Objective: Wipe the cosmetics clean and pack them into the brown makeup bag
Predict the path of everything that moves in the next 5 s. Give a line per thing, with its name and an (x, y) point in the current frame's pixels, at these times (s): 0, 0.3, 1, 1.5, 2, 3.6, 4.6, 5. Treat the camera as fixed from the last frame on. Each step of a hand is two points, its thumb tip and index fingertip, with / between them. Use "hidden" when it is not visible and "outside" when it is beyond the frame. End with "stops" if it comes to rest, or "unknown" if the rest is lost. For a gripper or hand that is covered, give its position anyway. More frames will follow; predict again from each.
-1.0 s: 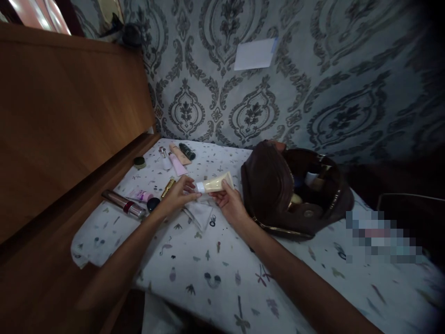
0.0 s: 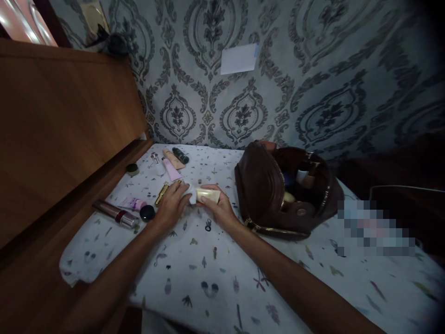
pale yellow cream tube with white cap: (207, 195) (206, 194) (202, 191) (197, 202) (200, 199) (197, 205) (201, 208) (195, 215)
white wipe: (191, 195) (185, 189) (190, 194) (181, 189) (181, 191) hidden (188, 201) (189, 197)
left hand: (190, 194)/(192, 190) (182, 189)/(185, 185) (191, 195)/(191, 191) (185, 192)/(184, 187) (179, 189)/(186, 185) unknown
right hand: (201, 197)/(202, 190) (203, 196)/(204, 187) (207, 192)/(207, 184) (201, 202)/(198, 195) (201, 198)/(200, 191) (198, 198)/(196, 197) (203, 195)/(209, 192) (203, 194)/(204, 194)

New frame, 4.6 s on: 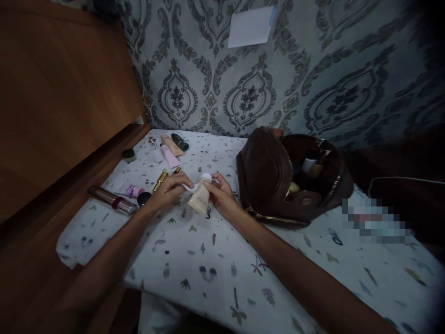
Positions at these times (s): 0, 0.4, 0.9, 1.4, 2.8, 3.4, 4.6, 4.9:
pale yellow cream tube with white cap: (201, 196) (195, 203) (199, 195) (199, 198) (197, 193) (204, 187) (198, 177) (199, 177)
white wipe: (188, 188) (189, 184) (189, 192) (190, 190) (192, 188) (195, 193) (194, 184) (188, 177)
left hand: (189, 186)/(194, 190) (191, 185)/(200, 182) (188, 192)/(194, 196) (190, 191)/(198, 192) (191, 187)/(201, 187) (187, 193)/(195, 202) (195, 190)/(205, 181) (188, 181)/(194, 170)
right hand: (204, 182)/(210, 179) (204, 181)/(205, 182) (210, 177)/(207, 178) (210, 176)/(206, 181) (209, 179)/(205, 180) (210, 176)/(205, 175) (206, 183)/(201, 176) (206, 184)/(203, 175)

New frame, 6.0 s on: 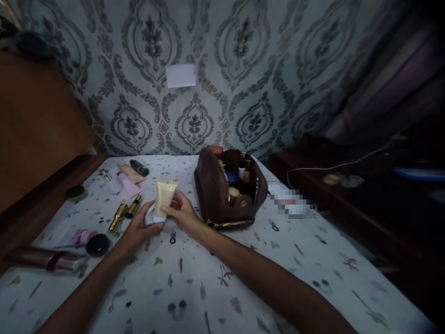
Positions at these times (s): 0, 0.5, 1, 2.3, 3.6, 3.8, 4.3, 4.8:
pale yellow cream tube with white cap: (164, 199) (162, 206) (223, 131) hidden (231, 161) stops
left hand: (165, 222)/(161, 202) (166, 222)/(162, 211) (166, 221)/(160, 217) (167, 225)/(164, 221) (158, 216)/(158, 222) (154, 215)/(153, 223) (151, 221)/(150, 228) (156, 224)/(155, 226)
right hand: (162, 208)/(167, 194) (160, 206)/(158, 202) (226, 123)/(224, 113) (227, 154)/(227, 150) (172, 209)/(169, 212) (156, 211)/(153, 215) (131, 192)/(134, 191) (126, 195)/(131, 184)

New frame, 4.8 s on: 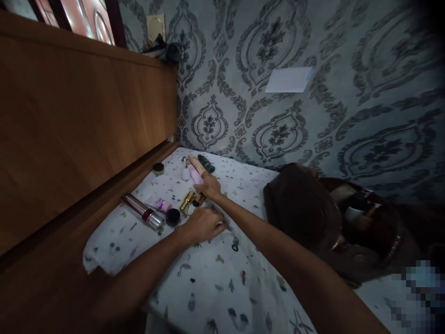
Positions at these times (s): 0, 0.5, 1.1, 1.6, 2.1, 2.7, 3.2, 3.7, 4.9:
white wipe: (221, 224) (225, 229) (216, 207) (218, 206) (221, 208) (224, 210) (223, 212) (214, 217) (219, 206)
shiny gold lipstick: (186, 201) (184, 204) (225, 183) (218, 218) (221, 216) (236, 204) (233, 212) (225, 213) (227, 209)
left hand: (223, 225)/(219, 226) (226, 232)/(221, 231) (220, 208)/(218, 211) (224, 203)/(223, 208) unknown
right hand: (195, 186)/(201, 177) (191, 204)/(181, 199) (224, 182)/(221, 186) (217, 219)/(221, 227) (223, 217)/(220, 213) (236, 209)/(236, 209) (241, 207)/(236, 207) (238, 211)/(233, 207) (234, 209)/(232, 222)

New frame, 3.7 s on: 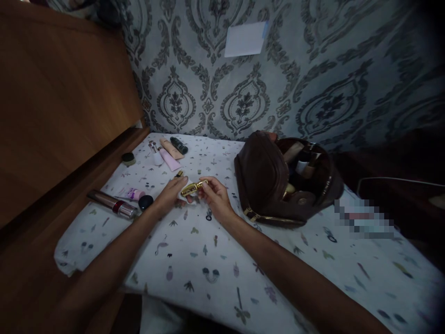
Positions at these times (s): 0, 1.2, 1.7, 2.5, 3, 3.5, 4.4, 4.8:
white wipe: (184, 194) (187, 182) (194, 186) (188, 186) (192, 191) (191, 191) (190, 191) (176, 192)
shiny gold lipstick: (193, 187) (196, 183) (194, 175) (194, 178) (192, 175) (196, 176) (199, 185) (189, 191)
left hand: (191, 176)/(193, 186) (192, 180)/(186, 164) (198, 184)/(198, 184) (192, 178)/(191, 175) (200, 186)/(200, 187) unknown
right hand: (202, 183)/(201, 181) (199, 182)/(202, 195) (198, 184)/(202, 190) (196, 187)/(201, 193) (198, 183)/(197, 200) (198, 183)/(199, 193) (197, 185)/(201, 186) (197, 191)/(194, 187)

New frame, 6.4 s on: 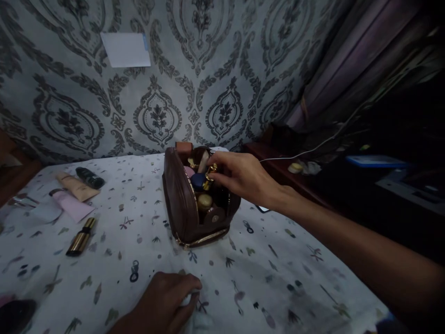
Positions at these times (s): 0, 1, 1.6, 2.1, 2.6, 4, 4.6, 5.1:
white wipe: (188, 301) hidden (186, 299) (193, 316) (165, 316) (84, 251) (58, 249) (60, 257)
shiny gold lipstick: (209, 176) hidden hidden hidden (191, 197) hidden hidden hidden
black and gold cosmetic tube: (81, 237) (81, 237) (81, 237) (81, 237) (81, 237) (91, 260) (84, 245) (86, 248)
right hand: (210, 175)/(207, 171) (200, 184)/(191, 184) (203, 186)/(195, 184) (202, 188)/(194, 183) (162, 248)/(185, 260) (79, 265)/(97, 261) (84, 256)/(99, 247) (76, 271)/(102, 256)

